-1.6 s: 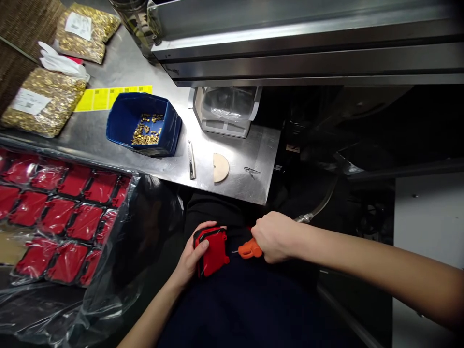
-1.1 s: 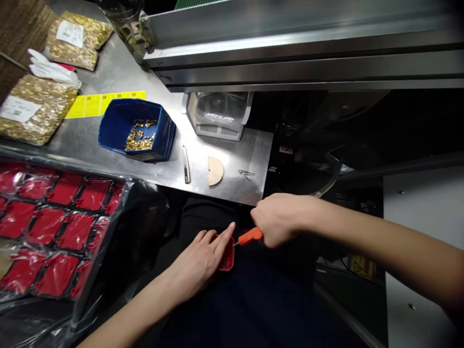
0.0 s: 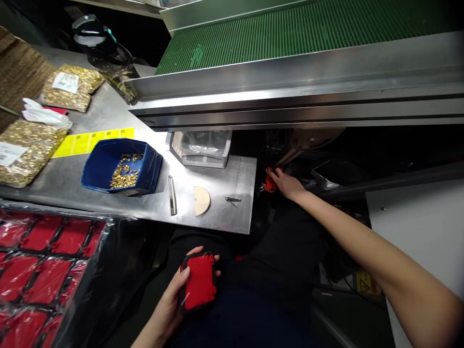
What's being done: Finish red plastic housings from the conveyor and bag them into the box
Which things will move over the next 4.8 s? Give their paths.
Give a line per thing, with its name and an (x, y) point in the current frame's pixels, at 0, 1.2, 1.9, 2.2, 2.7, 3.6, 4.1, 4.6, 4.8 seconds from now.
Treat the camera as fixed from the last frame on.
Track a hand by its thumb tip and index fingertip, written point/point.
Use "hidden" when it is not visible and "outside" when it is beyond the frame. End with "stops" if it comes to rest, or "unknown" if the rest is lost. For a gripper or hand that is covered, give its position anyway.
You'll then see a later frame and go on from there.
red plastic housing with black trim: (199, 280) (227, 210) (227, 210) (227, 210) (227, 210) (227, 210) (228, 212) (239, 241) (224, 275)
clear plastic bag: hidden hidden hidden hidden (207, 148) (202, 265) (201, 273) (212, 260) (216, 252)
left hand: (190, 264)/(198, 248) (213, 177)/(214, 177) unknown
right hand: (280, 181)/(269, 171) (296, 222)/(292, 221) (303, 216)/(294, 216) (303, 217)/(295, 216) (279, 203)/(272, 203) (209, 238)/(213, 251) (228, 226)/(225, 229) (242, 266)/(245, 267) (238, 291)/(236, 292)

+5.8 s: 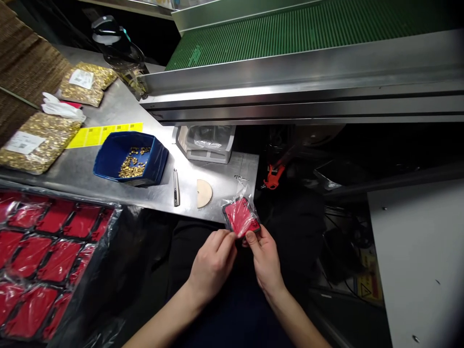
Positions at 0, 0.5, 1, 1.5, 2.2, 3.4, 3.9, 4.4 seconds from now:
red plastic housing with black trim: (241, 217) (234, 223) (225, 219) (222, 220) (217, 219) (215, 273) (205, 291) (193, 309)
clear plastic bag: (240, 210) (236, 218) (225, 218) (222, 221) (221, 219) (216, 277) (206, 292) (197, 307)
left hand: (233, 245)/(241, 238) (222, 215)/(226, 216) (214, 205)/(217, 203) (212, 205)/(217, 202) (204, 225)/(208, 210) (219, 243)/(245, 284) (183, 250)/(203, 237) (197, 346)/(208, 297)
right hand: (248, 230)/(244, 228) (252, 218)/(251, 216) (234, 202)/(234, 204) (238, 206)/(237, 204) (253, 203)/(249, 203) (249, 278)/(230, 277) unknown

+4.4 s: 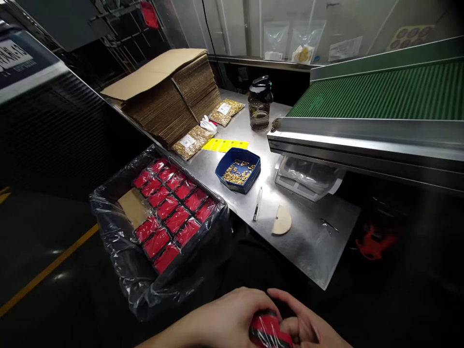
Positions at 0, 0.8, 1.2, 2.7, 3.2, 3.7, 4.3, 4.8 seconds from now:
red plastic housing with black trim: (271, 332) (226, 321) (126, 215) (136, 216) (136, 216) (136, 216) hidden hidden
clear plastic bag: (271, 332) (228, 320) (126, 213) (136, 216) (136, 216) (136, 216) hidden hidden
handful of small brass inserts: hidden hidden hidden hidden hidden (255, 175) (330, 280) (365, 304)
left hand: outside/(283, 331) (206, 339)/(219, 308) (134, 211)/(136, 205) (243, 169)/(240, 167) (243, 167)/(240, 166) (263, 175)/(256, 178) (345, 282)/(333, 282) (377, 305)/(364, 300)
right hand: outside/(266, 297) (277, 291)/(270, 292) (290, 287)/(283, 288) unknown

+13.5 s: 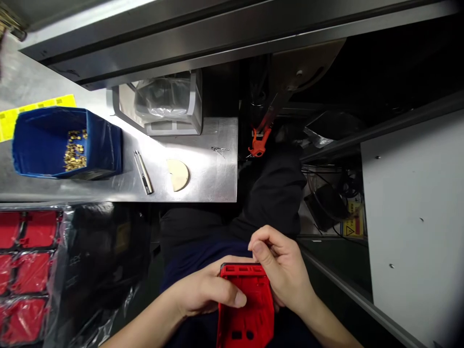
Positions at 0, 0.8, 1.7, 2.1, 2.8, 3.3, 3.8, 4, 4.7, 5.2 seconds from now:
red plastic housing with black trim: (245, 305) (242, 305) (244, 303) (244, 305) (256, 319) (252, 322) (248, 323) (248, 327) stops
left hand: (244, 313)/(277, 307) (242, 307)/(269, 299) (242, 296)/(268, 284) (242, 297)/(267, 281) (266, 320)/(265, 311) (273, 324)/(266, 315) (270, 323)/(267, 317) (272, 322)/(266, 321) (275, 322)/(276, 318) (278, 326)/(277, 316)
right hand: (251, 244)/(251, 254) (255, 241)/(247, 251) (255, 238)/(249, 251) (254, 239)/(250, 252) (251, 254)/(244, 256) (247, 265)/(245, 268) (257, 282)/(248, 289) (253, 288)/(239, 293) (258, 287)/(244, 299) (261, 284)/(253, 303)

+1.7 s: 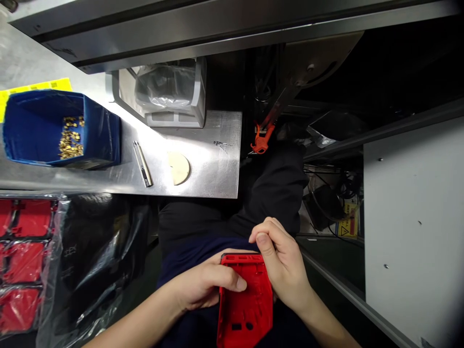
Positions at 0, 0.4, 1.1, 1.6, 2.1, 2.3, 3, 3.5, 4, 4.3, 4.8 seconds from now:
red plastic housing with black trim: (245, 300) (245, 301) (257, 315) (253, 319) (249, 319) (249, 323) (247, 326) (250, 325) (245, 326) (250, 320) (223, 290)
left hand: (244, 293)/(270, 281) (243, 293)/(268, 278) (268, 317)/(267, 307) (275, 321)/(268, 312) (272, 320)/(268, 314) (274, 319)/(267, 318) (278, 319)/(277, 314) (280, 323)/(278, 313) (280, 323)/(274, 320) (280, 331)/(280, 303) outside/(250, 254)
right hand: (257, 235)/(251, 248) (257, 236)/(251, 248) (254, 250)/(246, 253) (250, 262)/(247, 265) (259, 278)/(250, 285) (254, 284)/(241, 289) (260, 284)/(246, 295) (263, 281)/(255, 299) (261, 279)/(253, 295) (279, 256)/(282, 264) (251, 190)/(254, 184)

